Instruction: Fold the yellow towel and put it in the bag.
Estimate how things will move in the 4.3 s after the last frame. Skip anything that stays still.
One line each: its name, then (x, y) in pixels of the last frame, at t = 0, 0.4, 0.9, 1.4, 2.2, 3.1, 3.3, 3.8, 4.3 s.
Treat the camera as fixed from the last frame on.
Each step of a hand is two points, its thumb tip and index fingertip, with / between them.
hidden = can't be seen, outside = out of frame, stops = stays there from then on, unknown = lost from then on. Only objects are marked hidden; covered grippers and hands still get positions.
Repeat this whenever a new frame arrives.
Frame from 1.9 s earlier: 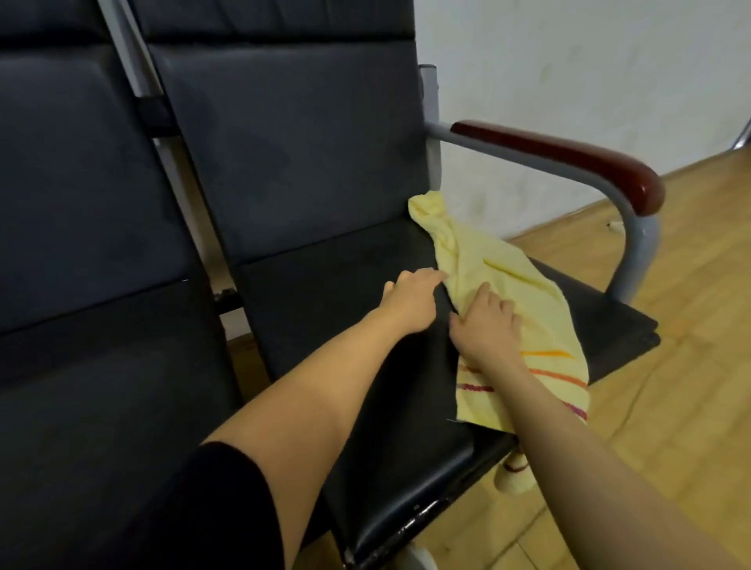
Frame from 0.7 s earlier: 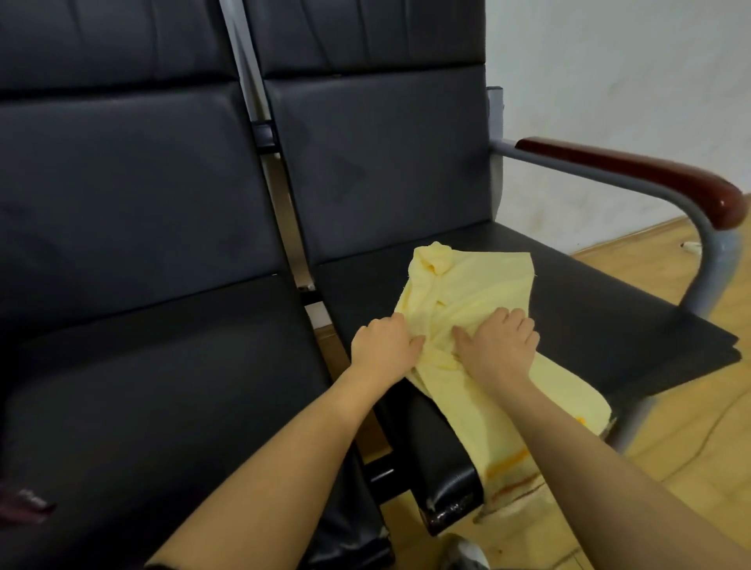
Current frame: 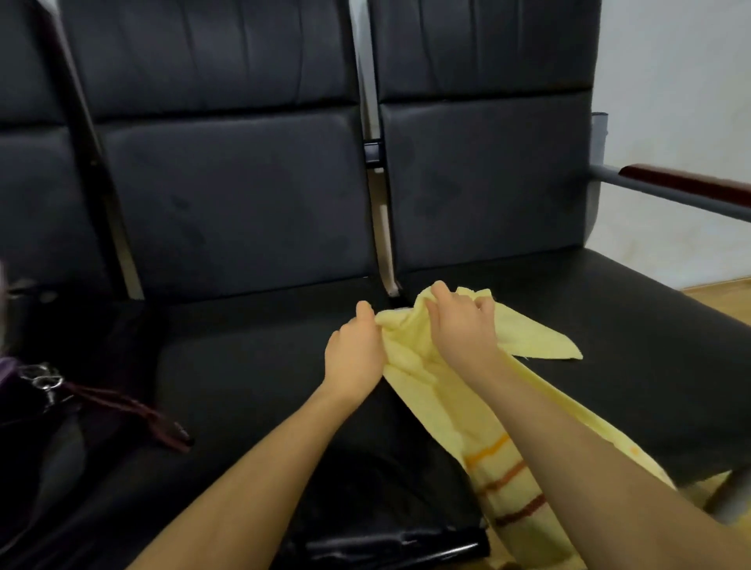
yellow striped towel: (469, 394) (357, 386) (325, 396) (310, 397) (285, 380) (211, 264) (229, 308) (232, 288) (219, 266)
left hand: (374, 323)/(373, 323) (251, 335)/(242, 342) (240, 339)/(257, 307) (248, 324)/(255, 329) (182, 299)/(186, 310) outside outside outside outside
right hand: (434, 296)/(433, 295) (338, 298)/(346, 298) (293, 313)/(276, 279) (252, 328)/(250, 295) (287, 267)/(299, 301) (350, 83)/(341, 71) (377, 104)/(366, 109) (401, 54)/(395, 53) (402, 98)/(399, 51)

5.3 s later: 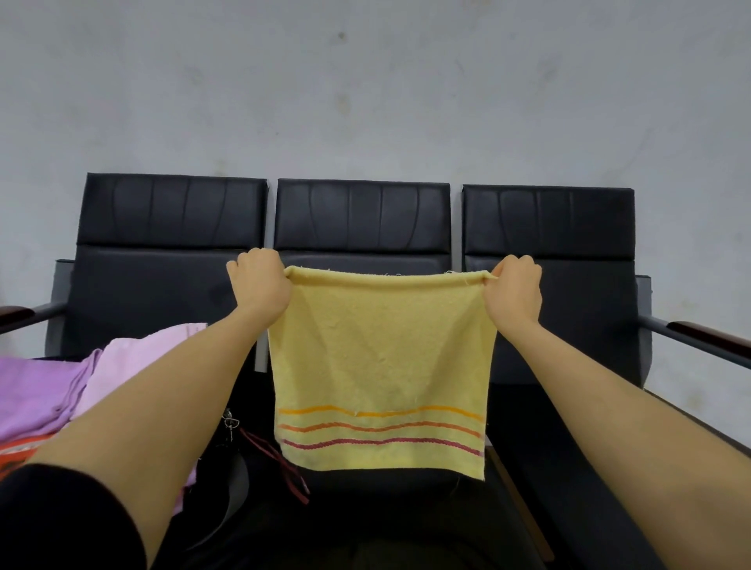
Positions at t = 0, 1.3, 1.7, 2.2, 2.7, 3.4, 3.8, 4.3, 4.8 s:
yellow striped towel: (381, 370) (386, 348) (390, 447) (383, 473) (372, 472) (381, 468) (392, 469) (388, 468) (368, 473)
left hand: (264, 273)/(275, 279) (300, 338)/(306, 321) (289, 400)/(298, 410) (299, 445)/(301, 450) (297, 438)/(301, 420) (306, 444)/(301, 435) (317, 457)/(309, 444) (320, 439)/(317, 406) (338, 424)/(341, 408)
right hand: (502, 278)/(495, 276) (476, 330)/(463, 323) (482, 389)/(472, 404) (458, 417)/(459, 421) (442, 415)/(443, 409) (402, 432)/(402, 409) (420, 442)/(415, 428) (390, 464)/(388, 436) (398, 445)/(396, 437)

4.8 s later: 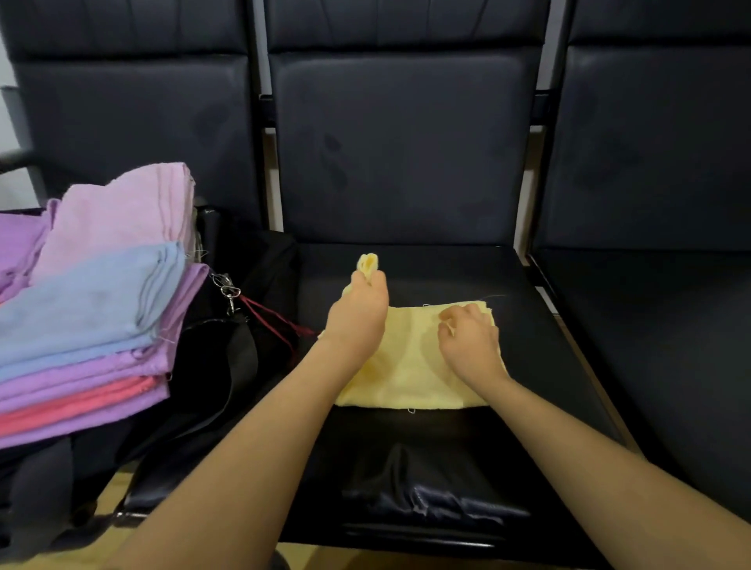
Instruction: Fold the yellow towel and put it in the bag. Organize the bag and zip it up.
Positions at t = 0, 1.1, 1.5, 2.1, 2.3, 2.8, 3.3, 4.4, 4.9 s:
yellow striped towel: (405, 353) (425, 354) (373, 319) (357, 240) (335, 207) (107, 161) outside outside outside
black duffel bag: (176, 394) (176, 394) (176, 394) (176, 394) (176, 394) (176, 394) (176, 394) (114, 384) (101, 368)
left hand: (366, 296)/(370, 277) (394, 333)/(391, 315) (316, 301)/(319, 273) (312, 219)/(308, 189) (289, 191)/(288, 171) (42, 200)/(61, 164) outside outside outside
right hand: (444, 322)/(442, 312) (453, 326)/(469, 320) (406, 285)/(423, 277) (380, 200)/(395, 195) (355, 170)/(367, 181) (125, 112)/(150, 132) outside outside outside

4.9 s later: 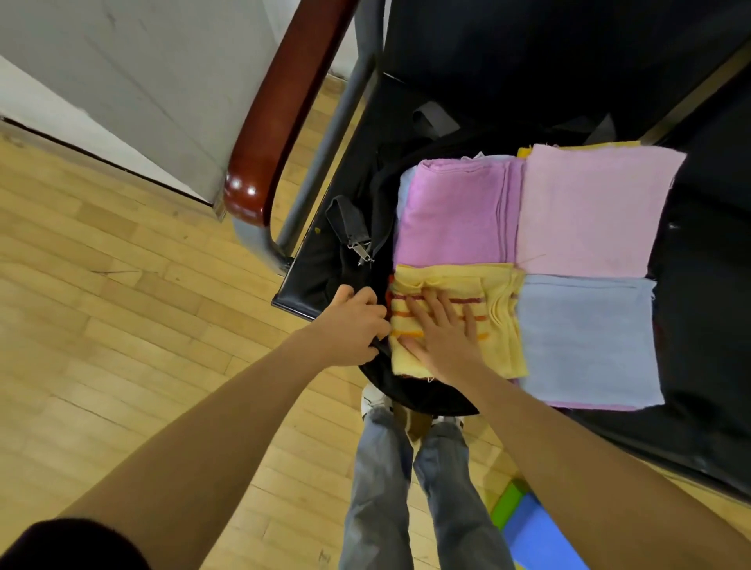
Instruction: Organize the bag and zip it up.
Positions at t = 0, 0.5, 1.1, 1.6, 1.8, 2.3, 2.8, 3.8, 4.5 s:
black duffel bag: (487, 294) (485, 284) (478, 282) (477, 280) (474, 284) (463, 284) (461, 284) (466, 280) (470, 286)
left hand: (381, 345)/(381, 336) (404, 364)/(395, 346) (414, 385)/(418, 379) (457, 399)/(459, 402) (449, 408)/(448, 409) (492, 434)/(478, 432) (522, 443)/(506, 438) (622, 398)/(587, 391) (570, 354)/(571, 351)
right hand: (401, 332)/(409, 291) (418, 333)/(421, 311) (448, 378)/(424, 363) (474, 412)/(466, 402) (488, 405)/(486, 397) (530, 452)/(521, 430) (563, 465)/(568, 457) (681, 430)/(675, 408) (711, 381)/(707, 372)

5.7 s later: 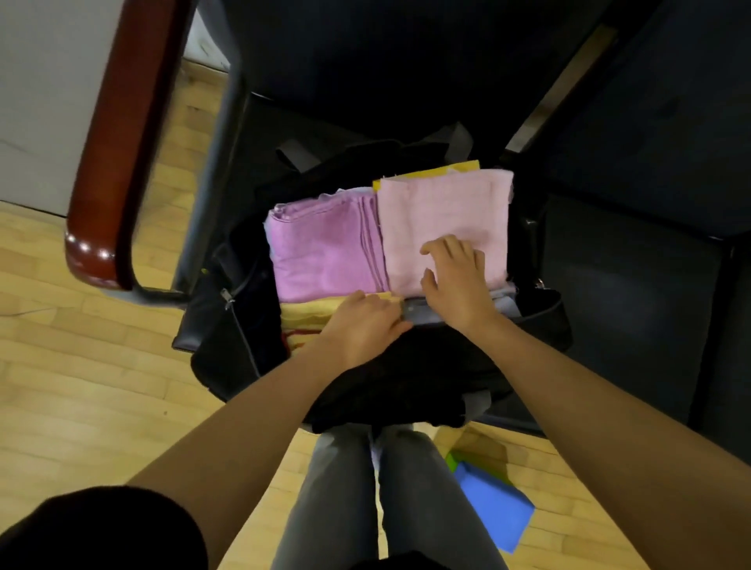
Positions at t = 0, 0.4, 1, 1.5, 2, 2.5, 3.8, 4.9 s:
black duffel bag: (375, 323) (379, 308) (375, 307) (367, 292) (374, 305) (375, 294) (412, 286) (384, 293)
left hand: (406, 314)/(390, 320) (272, 254)/(280, 226) (236, 239)/(239, 196) (252, 205)/(257, 211) (279, 224)/(282, 209) (317, 202)/(315, 171) (413, 167)/(410, 159) (396, 302)/(389, 283)
right hand: (430, 271)/(424, 254) (306, 222)/(297, 187) (312, 230)/(308, 214) (320, 222)/(329, 220) (352, 168)/(347, 160) (356, 163)/(352, 154) (509, 130)/(497, 115) (437, 310)/(435, 305)

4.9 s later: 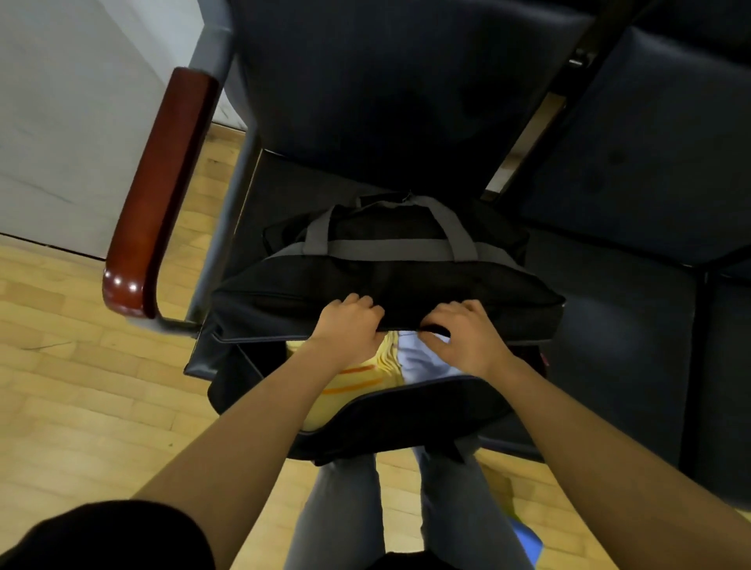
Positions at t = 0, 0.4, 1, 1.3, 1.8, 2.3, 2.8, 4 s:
black duffel bag: (375, 317) (391, 316) (406, 306) (410, 302) (416, 309) (425, 321) (431, 329) (403, 341)
left hand: (385, 325)/(380, 308) (509, 336)/(493, 307) (545, 325)/(543, 305) (507, 332)/(516, 326) (546, 354)/(548, 325) (553, 370)/(552, 364) (548, 382)/(557, 369) (481, 357)/(472, 349)
right hand: (421, 331)/(422, 328) (558, 307)/(565, 296) (531, 341)/(522, 325) (543, 338)/(542, 347) (573, 347)/(585, 362) (582, 349)/(568, 351) (581, 344)/(588, 350) (554, 370)/(545, 358)

